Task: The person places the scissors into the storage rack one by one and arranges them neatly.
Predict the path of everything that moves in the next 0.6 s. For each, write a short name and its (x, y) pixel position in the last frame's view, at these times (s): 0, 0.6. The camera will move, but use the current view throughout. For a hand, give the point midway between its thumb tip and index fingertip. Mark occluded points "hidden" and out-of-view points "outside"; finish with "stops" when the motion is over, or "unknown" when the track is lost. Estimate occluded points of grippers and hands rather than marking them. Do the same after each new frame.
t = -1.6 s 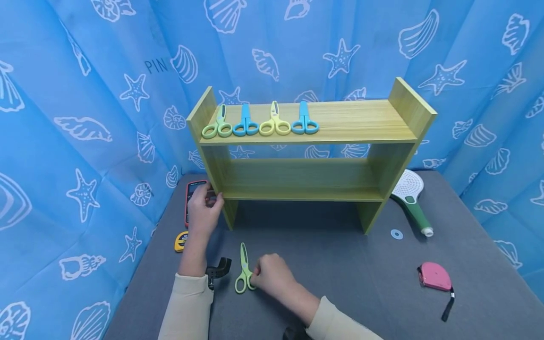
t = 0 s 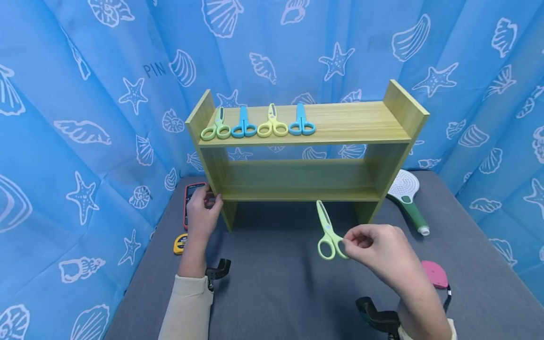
light green scissors: (329, 234) (367, 192)
right hand: (349, 245) (390, 204)

